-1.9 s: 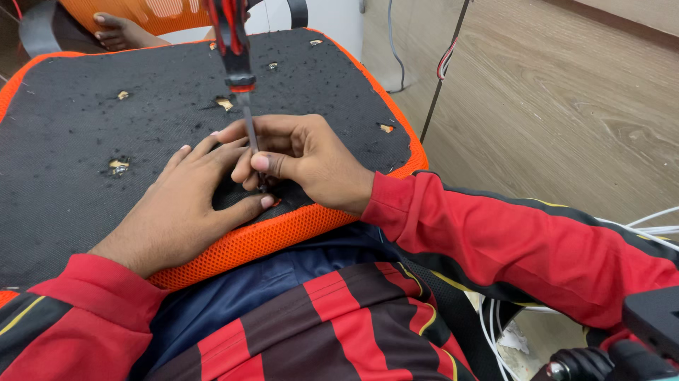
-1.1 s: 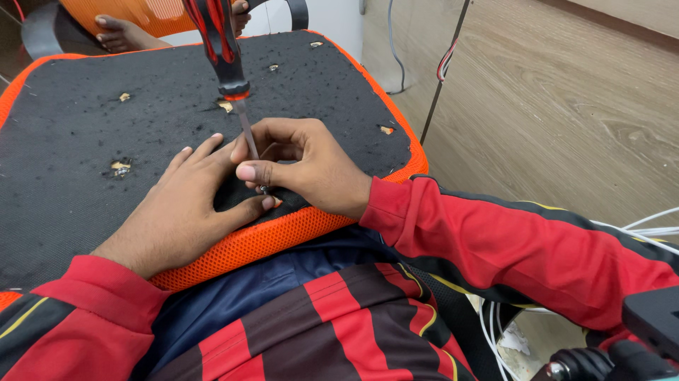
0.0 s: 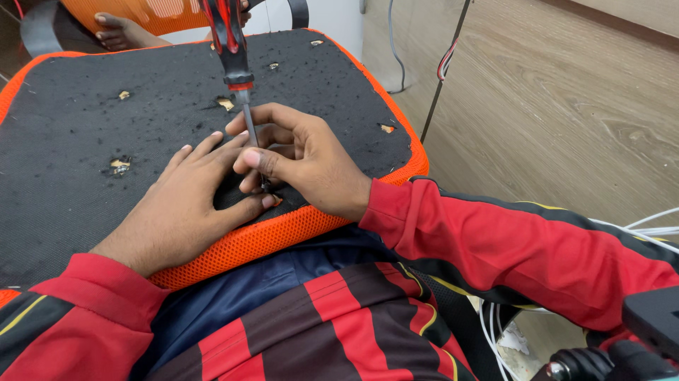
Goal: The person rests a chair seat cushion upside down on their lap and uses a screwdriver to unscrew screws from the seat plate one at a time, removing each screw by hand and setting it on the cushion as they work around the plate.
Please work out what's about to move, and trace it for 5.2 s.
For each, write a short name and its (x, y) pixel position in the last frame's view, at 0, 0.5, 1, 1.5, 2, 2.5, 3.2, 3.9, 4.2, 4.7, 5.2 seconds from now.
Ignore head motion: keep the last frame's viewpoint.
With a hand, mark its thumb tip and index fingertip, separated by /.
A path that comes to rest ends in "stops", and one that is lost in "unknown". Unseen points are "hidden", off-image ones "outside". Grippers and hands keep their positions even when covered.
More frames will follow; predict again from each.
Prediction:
red and black screwdriver: (239, 78) (247, 79) (251, 79) (263, 76) (259, 73) (257, 77) (255, 75) (251, 80) (255, 83) (250, 86) (232, 87)
left hand: (265, 201)/(255, 166) (265, 203)/(256, 146) (265, 201)/(250, 128) (262, 202)/(254, 143) (264, 201)/(256, 147) (262, 200)/(256, 140) (265, 201)/(251, 132) (266, 202)/(255, 146) (267, 203)/(251, 155) (265, 204)/(252, 149) (265, 204)/(250, 176)
right hand: (252, 154)/(234, 130) (255, 155)/(247, 141) (248, 156)/(241, 141) (255, 147)/(252, 137) (254, 149)/(241, 137) (252, 150)/(253, 138) (245, 155)/(238, 135) (243, 143)/(233, 122) (255, 143)/(240, 113) (244, 156)/(235, 123) (250, 143)/(230, 124)

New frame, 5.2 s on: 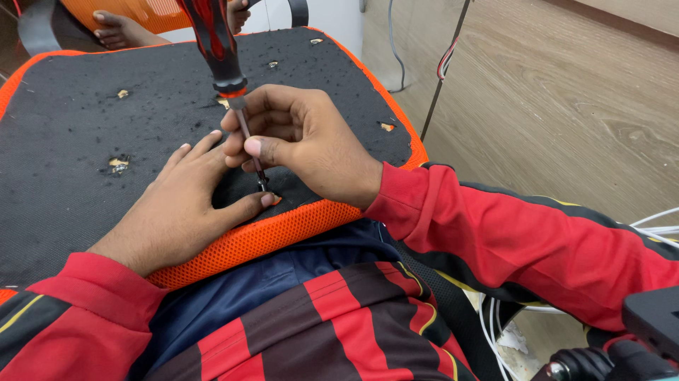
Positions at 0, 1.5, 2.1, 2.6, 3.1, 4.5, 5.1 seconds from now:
red and black screwdriver: (229, 84) (240, 80) (245, 71) (235, 76) (237, 76) (252, 75) (248, 72)
left hand: (263, 203)/(248, 174) (268, 201)/(256, 143) (266, 201)/(254, 148) (267, 202)/(260, 152) (269, 199)/(256, 139) (265, 202)/(255, 134) (267, 204)/(268, 189)

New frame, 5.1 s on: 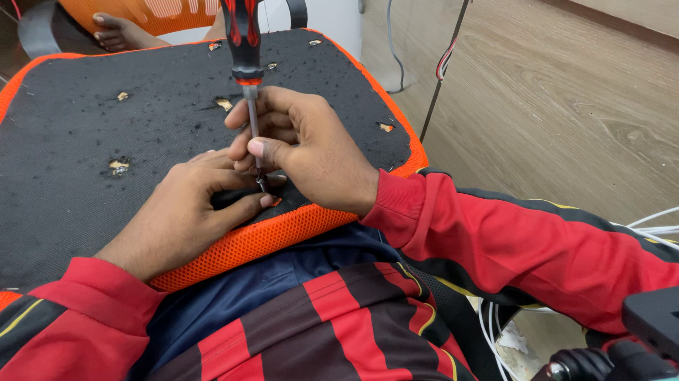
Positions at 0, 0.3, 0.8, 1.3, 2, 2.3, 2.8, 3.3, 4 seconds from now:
red and black screwdriver: (248, 74) (252, 72) (255, 74) (257, 82) (236, 83) (237, 87) (227, 80) (225, 84) (221, 86)
right hand: (257, 144)/(234, 124) (256, 143)/(236, 123) (256, 142)/(236, 122) (251, 147)/(251, 117) (240, 155)/(234, 130) (249, 145)/(239, 133) (240, 153)/(232, 133) (249, 155)/(238, 136) (245, 159)/(237, 134)

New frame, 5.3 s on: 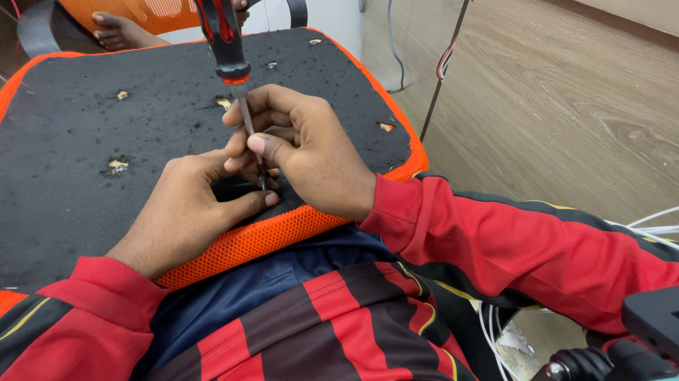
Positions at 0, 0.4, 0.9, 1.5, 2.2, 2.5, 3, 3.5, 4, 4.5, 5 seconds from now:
red and black screwdriver: (233, 71) (237, 71) (250, 69) (269, 53) (283, 69) (282, 70) (283, 72) (280, 73) (290, 70) (275, 75) (289, 74)
black seat cushion with orange mesh edge: (191, 131) (191, 131) (191, 131) (191, 131) (191, 131) (191, 131) (191, 131) (186, 129) (192, 130) (211, 137) (220, 140)
long black screw: (263, 183) (264, 186) (265, 182) (260, 171) (291, 155) stops
left hand: (267, 200)/(264, 181) (270, 202)/(267, 182) (271, 201)/(265, 185) (264, 188)/(260, 174) (238, 165)/(227, 124) (240, 179)/(218, 122) (142, 161)/(121, 121) (106, 165)/(79, 132) (113, 170)/(49, 134) (134, 193)/(59, 158) (165, 193)/(136, 163)
right hand: (255, 138)/(230, 120) (249, 147)/(237, 125) (265, 141)/(234, 116) (268, 126)/(243, 98) (284, 132)/(270, 115) (283, 133)/(270, 117) (283, 135)/(270, 120) (281, 136)/(268, 120) (286, 131)/(275, 113) (273, 143)/(263, 123) (279, 135)/(273, 119)

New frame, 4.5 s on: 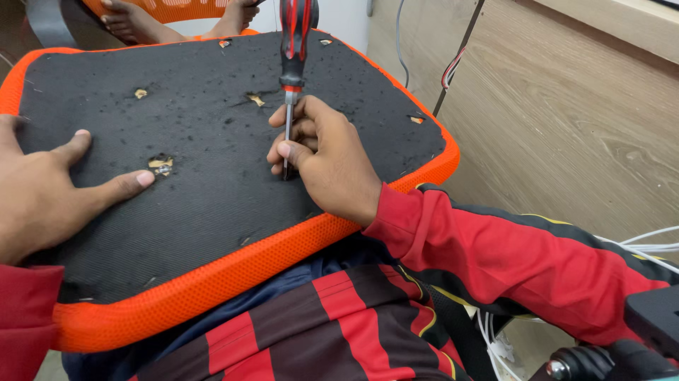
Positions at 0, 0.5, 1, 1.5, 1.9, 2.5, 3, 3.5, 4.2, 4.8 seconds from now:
red and black screwdriver: (292, 79) (305, 80) (193, 69) (157, 76) (167, 79) (146, 80) (148, 85) (128, 92) (108, 87) (124, 90)
black seat cushion with orange mesh edge: (223, 135) (234, 140) (240, 136) stops
left hand: (142, 187)/(71, 148) (176, 188)/(149, 157) (172, 182)/(166, 171) (177, 179)/(154, 172) (175, 182)/(151, 171) (172, 177)/(153, 164) (175, 178)/(150, 167) (157, 169)/(123, 130) (134, 59)/(122, 44) (146, 109)/(146, 81)
right hand: (286, 145)/(277, 125) (291, 137)/(286, 122) (185, 129)/(181, 114) (168, 138)/(168, 120) (166, 142)/(175, 124) (152, 144)/(168, 126) (146, 147)/(169, 133) (149, 151)/(163, 131) (154, 152)/(153, 138) (152, 157)/(161, 138)

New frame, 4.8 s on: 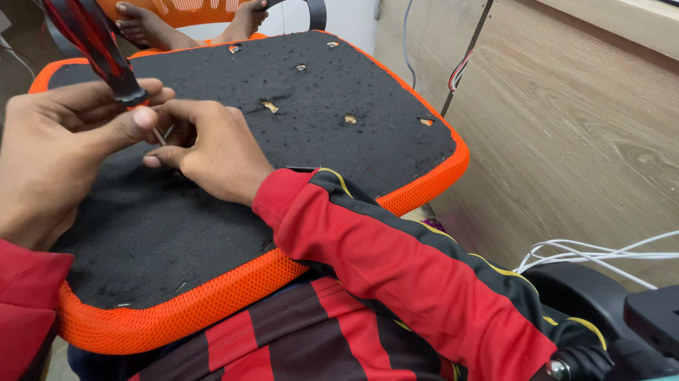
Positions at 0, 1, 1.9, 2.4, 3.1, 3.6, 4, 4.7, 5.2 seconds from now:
red and black screwdriver: (129, 95) (128, 93) (137, 126) (195, 174) (195, 152) (162, 73) (173, 60) (146, 85) (143, 92)
left hand: (149, 113)/(150, 86) (171, 178)/(155, 150) (172, 175)/(156, 157) (180, 182)/(148, 152) (182, 179)/(174, 162) (183, 182)/(174, 168) (182, 184)/(166, 164) (181, 180)/(157, 168) (185, 179)/(164, 161)
right hand: (157, 160)/(166, 142) (151, 146)/(151, 130) (174, 137)/(161, 133) (186, 126)/(187, 129) (211, 184)/(227, 170) (158, 108)/(175, 133) (168, 107)/(169, 117) (160, 134)/(169, 128) (164, 136)/(150, 124)

